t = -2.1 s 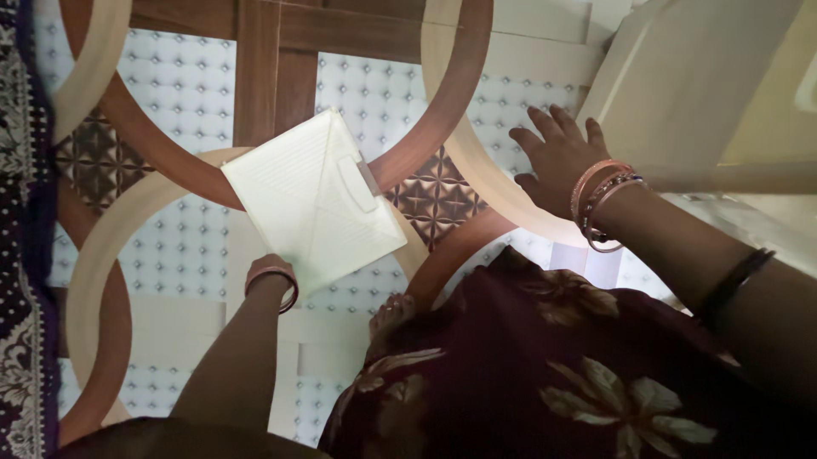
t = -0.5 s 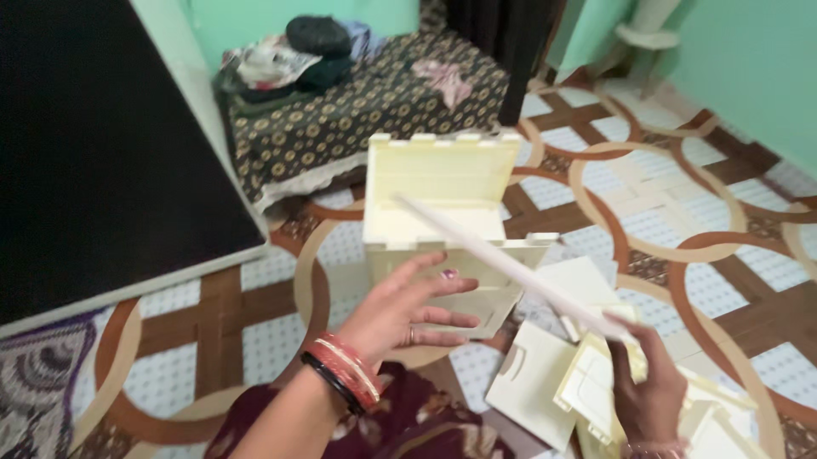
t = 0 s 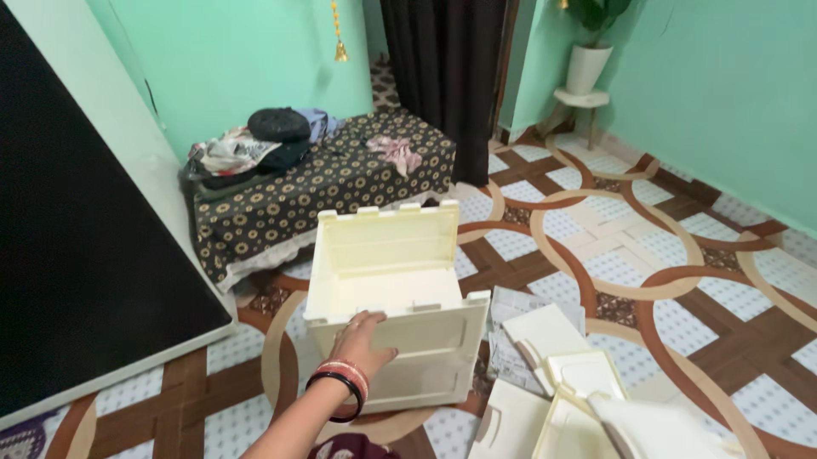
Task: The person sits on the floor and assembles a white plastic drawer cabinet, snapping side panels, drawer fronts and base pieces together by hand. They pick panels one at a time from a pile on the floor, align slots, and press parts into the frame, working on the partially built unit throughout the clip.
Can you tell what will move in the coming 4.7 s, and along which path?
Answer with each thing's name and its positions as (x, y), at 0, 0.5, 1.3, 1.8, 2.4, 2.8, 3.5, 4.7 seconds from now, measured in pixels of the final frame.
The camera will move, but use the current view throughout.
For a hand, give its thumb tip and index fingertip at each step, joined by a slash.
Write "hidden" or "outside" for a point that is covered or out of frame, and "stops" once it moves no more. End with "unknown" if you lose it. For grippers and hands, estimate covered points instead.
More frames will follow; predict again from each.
white plastic cabinet base unit: (389, 334) (396, 332) (387, 336) (376, 343) (366, 348) (344, 366) (340, 353) (347, 341)
small cream back panel: hidden hidden hidden (318, 278) (323, 274) (341, 276) (344, 288) (353, 282)
white tabbed side panel: (387, 238) (390, 242) (391, 248) (413, 284) (412, 295) (420, 327) (420, 324) (430, 341)
white tabbed side panel: (402, 334) (404, 336) (390, 353) (301, 354) (285, 344) (270, 343) (265, 338) (276, 333)
left hand: (395, 354)/(382, 315) (370, 357)/(352, 306) (370, 320)/(346, 333) (330, 324)/(290, 320) (344, 387)/(301, 348) (265, 388)/(260, 334) (280, 360)/(238, 327) (270, 340)/(259, 311)

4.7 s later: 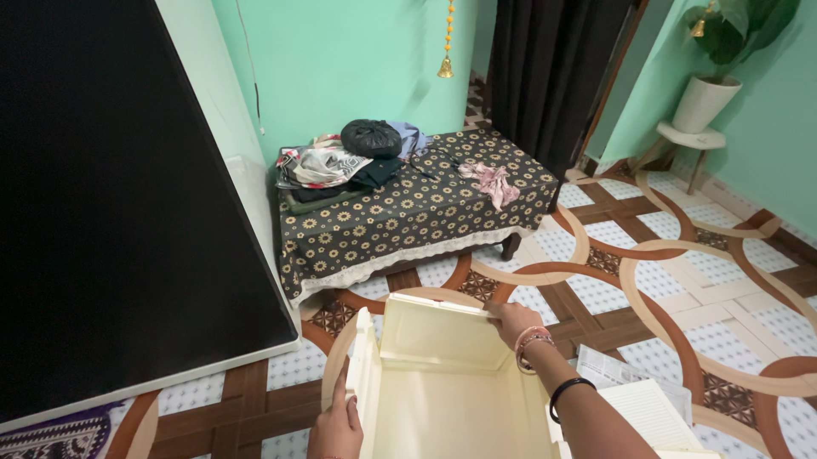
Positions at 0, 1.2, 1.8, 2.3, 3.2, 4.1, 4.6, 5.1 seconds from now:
white plastic cabinet base unit: (440, 418) (442, 456) outside outside outside outside outside outside
small cream back panel: (442, 334) (543, 222) outside outside stops
white tabbed side panel: (536, 408) (536, 408) (536, 408) (536, 408) (518, 440) (539, 420) (552, 428) (545, 433)
white tabbed side panel: (361, 395) (357, 417) (365, 440) (365, 440) (349, 449) (356, 410) (375, 419) (416, 435)
left hand: (352, 401)/(342, 363) (359, 399)/(347, 377) (377, 454)/(345, 393) outside/(336, 422) outside/(332, 428) (351, 443)/(334, 399) (452, 440)/(438, 393) outside
right hand: (493, 320)/(488, 313) (604, 289)/(601, 291) outside outside outside outside/(568, 456) outside outside

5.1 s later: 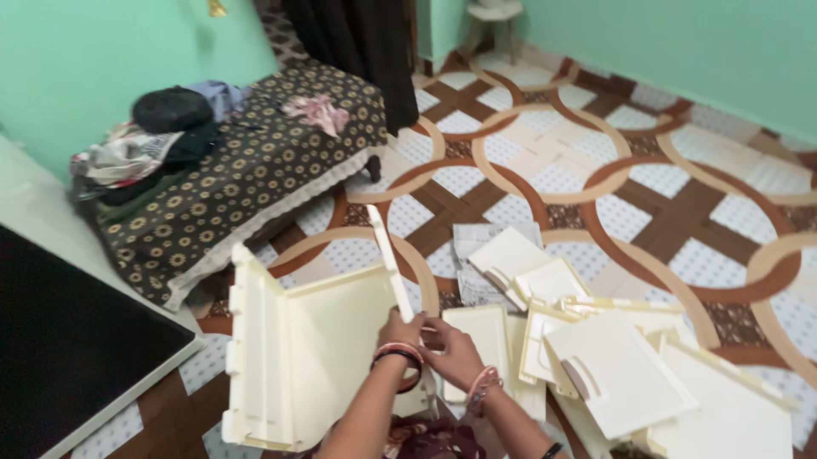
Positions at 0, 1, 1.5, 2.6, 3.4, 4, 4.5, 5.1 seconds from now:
white plastic cabinet base unit: (347, 357) (347, 357) (347, 357) (342, 316) (333, 299) (330, 277) stops
white tabbed side panel: (398, 293) (348, 326) (345, 315) (380, 326) (375, 293) (351, 276) (351, 286) (346, 287)
white tabbed side panel: (259, 351) (259, 351) (259, 351) (258, 328) (246, 284) (247, 235) stops
left hand: (424, 314)/(407, 312) (328, 336)/(326, 330) (331, 325)/(328, 319) (379, 337)/(362, 316) (358, 331)/(353, 293) (330, 311)/(304, 275) (346, 363)/(337, 358) (342, 361)/(340, 360)
right hand: (420, 345)/(421, 321) (397, 399)/(400, 383) (395, 391)/(400, 373) (408, 404)/(408, 383) (384, 390)/(390, 357) (370, 383)/(366, 378) (354, 366)/(358, 362) (353, 364)/(357, 361)

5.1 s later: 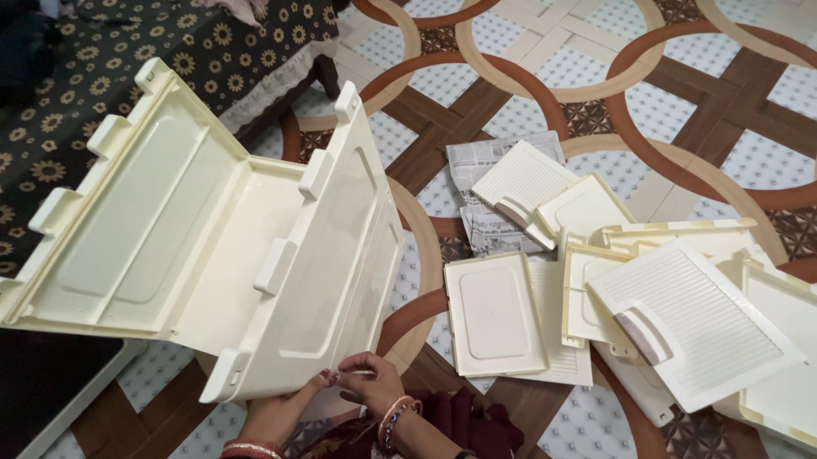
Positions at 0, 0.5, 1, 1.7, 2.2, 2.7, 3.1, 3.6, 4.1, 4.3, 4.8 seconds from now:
white plastic cabinet base unit: (262, 268) (262, 268) (262, 268) (262, 268) (262, 268) (262, 268) (262, 268) (262, 268) (262, 268) (242, 288) (289, 281)
white tabbed side panel: (317, 261) (309, 264) (294, 250) (276, 240) outside (248, 216) (613, 253) (664, 262) (664, 271) stops
white tabbed side panel: (128, 210) (128, 210) (128, 210) (128, 210) (128, 210) (128, 210) (128, 210) (128, 210) (128, 210) (116, 203) (173, 229)
left hand: (322, 378)/(319, 372) (315, 373)/(310, 371) (306, 363)/(303, 355) (291, 345)/(292, 344) (203, 324)/(206, 306) (304, 338)/(288, 315) (264, 333)/(216, 290) (250, 341)/(201, 296) (155, 373)/(72, 343) (144, 385)/(59, 360) (141, 374)/outside
right hand: (339, 376)/(345, 370) (335, 382)/(345, 379) (350, 345)/(343, 343) (324, 343)/(324, 304) (319, 342)/(305, 312) (350, 327)/(363, 285) (589, 290)/(588, 287) (668, 315)/(660, 336) (360, 314)/(372, 297) (301, 333)/(350, 294) (385, 301)/(405, 255)

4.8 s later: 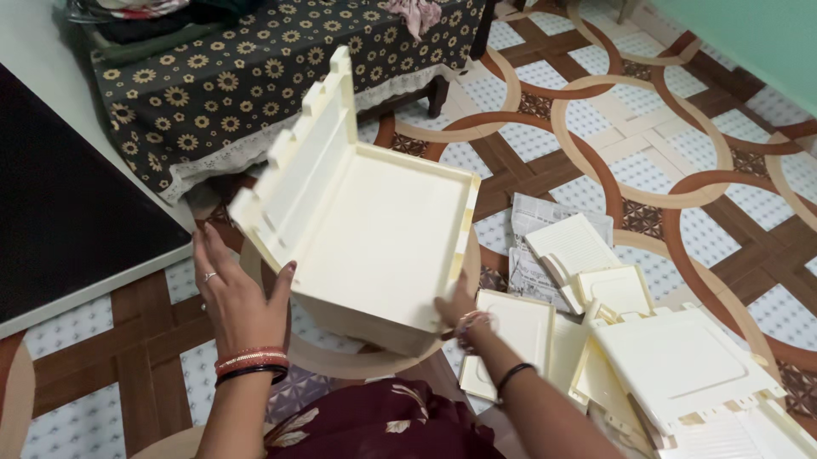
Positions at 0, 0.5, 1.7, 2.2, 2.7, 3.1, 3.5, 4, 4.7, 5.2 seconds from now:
white plastic cabinet base unit: (383, 249) (434, 250) (379, 239) (362, 244) (368, 261) stops
white tabbed side panel: (304, 172) (364, 232) (380, 282) (407, 292) (423, 288) (424, 286) (423, 278) (419, 275) (427, 266) (397, 279)
left hand: (294, 268)/(205, 229) (414, 339)/(416, 239) (381, 278)/(351, 260) (430, 270)/(402, 263) (422, 277)/(395, 265) (421, 276)/(391, 273) (415, 266)/(385, 252) (417, 261)/(384, 249) (444, 234)/(419, 210) (348, 296)/(299, 226)
right hand: (437, 299)/(466, 267) (528, 257)/(521, 221) (458, 297)/(474, 265) (466, 296)/(473, 274) (469, 291)/(470, 274) (469, 292)/(467, 275) (472, 290)/(470, 273) (473, 286)/(474, 267) (378, 339)/(398, 329) (384, 334)/(390, 329)

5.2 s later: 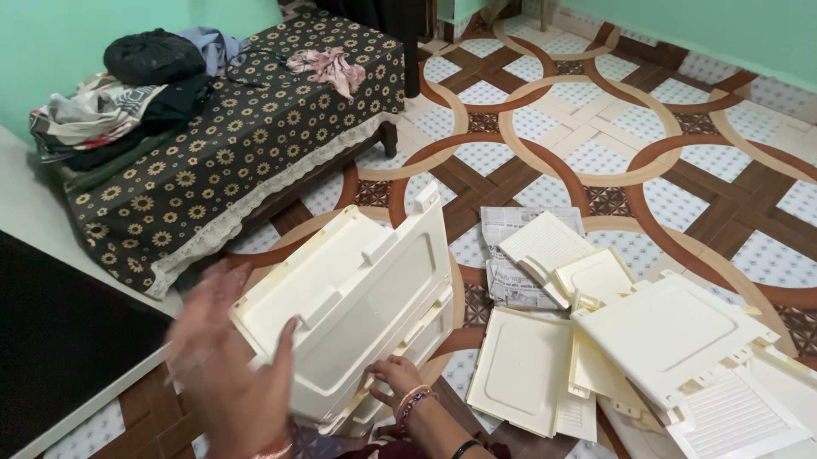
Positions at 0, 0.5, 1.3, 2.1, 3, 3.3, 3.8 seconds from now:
white tabbed side panel: (364, 312) (349, 295) (352, 277) (363, 277) (367, 275) (322, 261) (382, 257)
left hand: (300, 338)/(237, 288) (311, 378)/(296, 379) (326, 353)/(318, 355) (335, 349)/(323, 351) (320, 317)/(305, 304) (270, 313)/(262, 298) (348, 334)/(341, 312)
right hand: (369, 367)/(376, 362) (368, 358)/(378, 351) (353, 393)/(354, 373) (360, 392)/(364, 375) (406, 358)/(411, 351) (444, 303)/(440, 299) (419, 359)/(424, 333)

